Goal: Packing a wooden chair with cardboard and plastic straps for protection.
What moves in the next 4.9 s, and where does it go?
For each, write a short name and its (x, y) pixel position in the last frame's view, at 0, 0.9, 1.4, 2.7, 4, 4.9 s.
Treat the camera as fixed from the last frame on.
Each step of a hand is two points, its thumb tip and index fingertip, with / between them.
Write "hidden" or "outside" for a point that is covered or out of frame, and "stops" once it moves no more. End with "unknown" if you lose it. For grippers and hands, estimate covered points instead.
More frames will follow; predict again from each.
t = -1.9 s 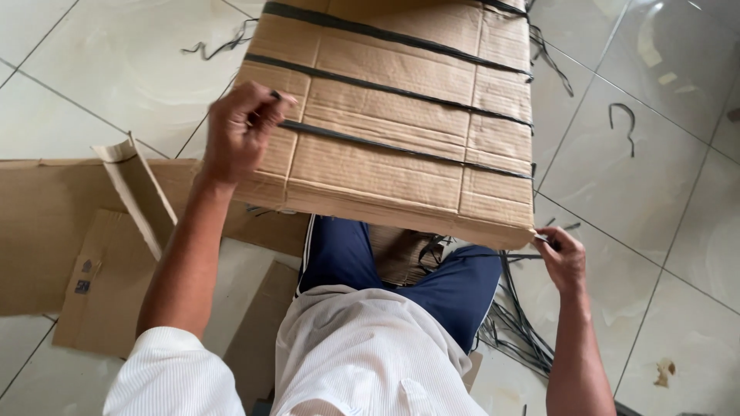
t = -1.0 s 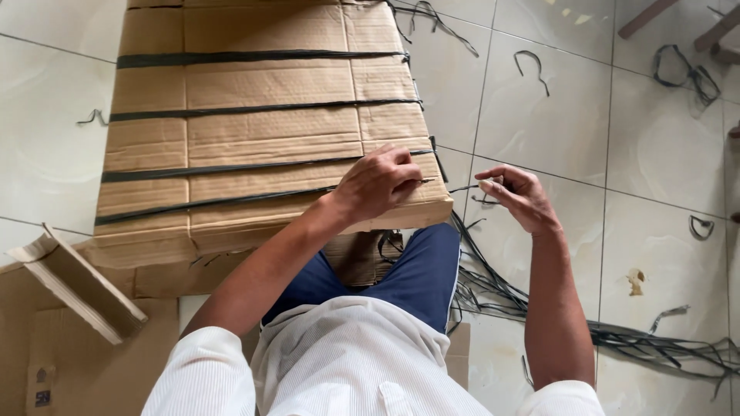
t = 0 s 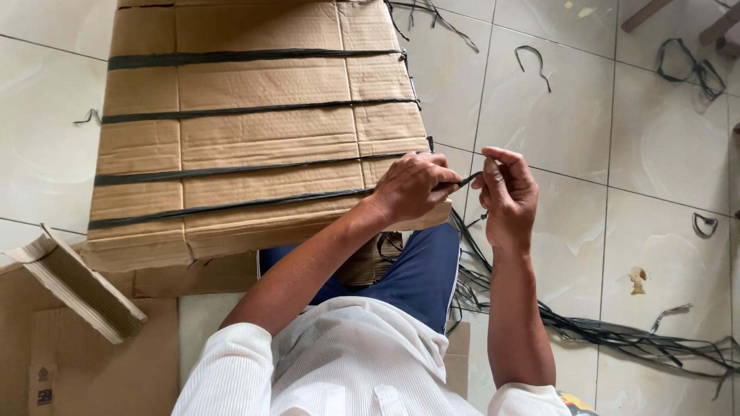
left hand: (456, 189)/(458, 184) (457, 190)/(454, 187) (458, 184)/(463, 167) (435, 188)/(428, 185) (439, 190)/(444, 177) (435, 197)/(443, 182)
right hand: (490, 163)/(487, 153) (452, 204)/(449, 195) (452, 196)/(452, 195) (474, 192)/(472, 189) (449, 191)/(448, 180) (456, 180)/(456, 186)

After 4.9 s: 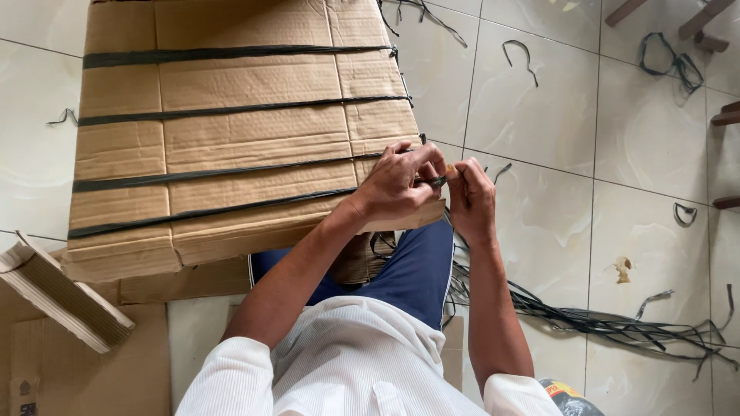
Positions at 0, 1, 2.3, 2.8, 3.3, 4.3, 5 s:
black plastic strap: (250, 206) (248, 207) (251, 213) (250, 218) (244, 219) (253, 215) (251, 217)
left hand: (430, 187)/(437, 171) (441, 187)/(440, 180) (443, 174)/(430, 181) (463, 182)/(452, 182) (478, 157)/(459, 165) (445, 158)/(443, 176) (448, 165)/(452, 159)
right hand: (449, 169)/(450, 174) (451, 165)/(443, 176) (443, 168)/(447, 167) (435, 176)/(432, 173) (429, 182)/(424, 170) (450, 186)/(442, 187) (436, 188)/(437, 190)

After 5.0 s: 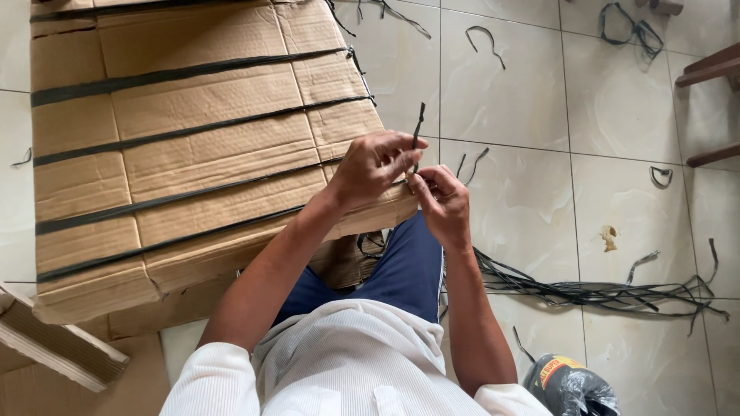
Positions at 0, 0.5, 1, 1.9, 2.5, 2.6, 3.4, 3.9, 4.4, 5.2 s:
left hand: (417, 154)/(421, 147) (408, 178)/(410, 170) (406, 175)/(405, 169) (408, 176)/(407, 167) (410, 173)/(408, 165) (410, 170)/(409, 165) (408, 175)/(404, 171) (409, 177)/(405, 166) (414, 172)/(407, 164) (413, 175)/(404, 170)
right hand: (410, 178)/(411, 180) (416, 175)/(419, 178) (420, 176)/(422, 178) (419, 172)/(421, 163) (418, 176)/(419, 170) (420, 176)/(416, 171) (425, 176)/(418, 172) (425, 178)/(417, 174) stops

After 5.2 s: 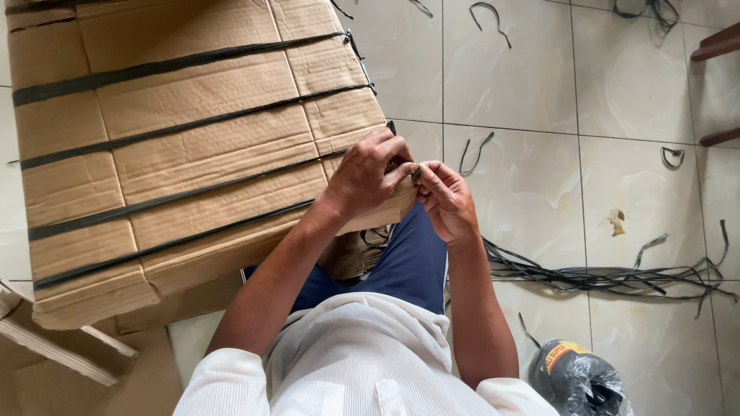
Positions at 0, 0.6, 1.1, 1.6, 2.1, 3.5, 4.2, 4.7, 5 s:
wooden chair wrapped in cardboard: (208, 132) (208, 132) (208, 132) (208, 132) (208, 132) (208, 132) (192, 113) (189, 98) (187, 94)
black plastic strap: (220, 226) (219, 229) (219, 232) (221, 234) (227, 229) (213, 170) stops
left hand: (413, 167)/(403, 161) (408, 164)/(400, 161) (406, 162)/(397, 160) (410, 162)/(400, 159) (427, 171)/(418, 159) (122, 220)/(97, 214) (82, 245)/(41, 204) (65, 216)/(22, 185) outside
right hand: (427, 170)/(419, 170) (428, 173)/(422, 172) (424, 177)/(419, 176) (420, 185)/(415, 183) (424, 184)/(421, 176) (413, 150)/(416, 137) (340, 134)/(348, 107) (339, 128)/(346, 95) (341, 115)/(367, 73)

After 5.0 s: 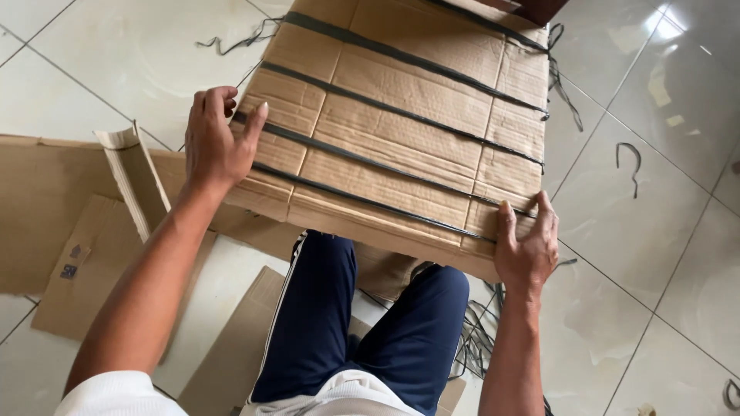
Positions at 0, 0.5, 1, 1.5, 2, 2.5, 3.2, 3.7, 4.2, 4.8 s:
wooden chair wrapped in cardboard: (399, 121) (406, 101) (402, 99) (410, 88) (406, 86) (437, 110) (487, 169) stops
small cardboard sheet with printed logo: (106, 272) (106, 272) (106, 272) (106, 272) (106, 272) (106, 272) (76, 286) (74, 309) (68, 347) (86, 383)
left hand: (265, 108)/(235, 95) (269, 90)/(236, 98) (265, 95)/(235, 107) (267, 74)/(239, 84) (256, 76)/(234, 91) (244, 134)/(252, 146) (187, 274)/(173, 253) (192, 304)/(166, 279) (175, 335)/(142, 322) (191, 381)/(162, 371)
right hand: (506, 206)/(544, 191) (511, 189)/(548, 174) (513, 179)/(554, 161) (520, 174)/(559, 158) (513, 163)/(547, 152) (571, 194)/(574, 180) (270, 353)/(268, 322) (280, 342)/(274, 327) (290, 362)/(291, 350) (188, 330)/(199, 306)

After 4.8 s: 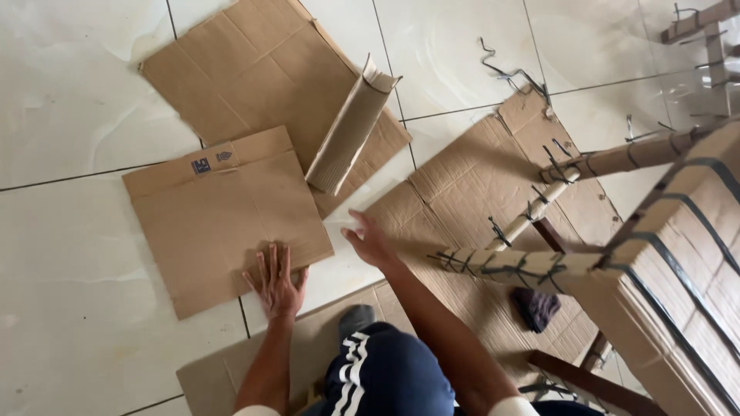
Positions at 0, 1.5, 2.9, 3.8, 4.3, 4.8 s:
small cardboard sheet with printed logo: (228, 220) (235, 225) (154, 208) (278, 330) outside hidden
large cardboard sheet: (272, 87) (278, 98) (391, 73) outside hidden hidden
left hand: (307, 269)/(284, 245) (315, 273)/(290, 250) (259, 265)/(243, 228) outside/(220, 404) outside unknown
right hand: (343, 230)/(351, 210) (374, 177)/(379, 192) (393, 220)/(391, 214) outside outside unknown

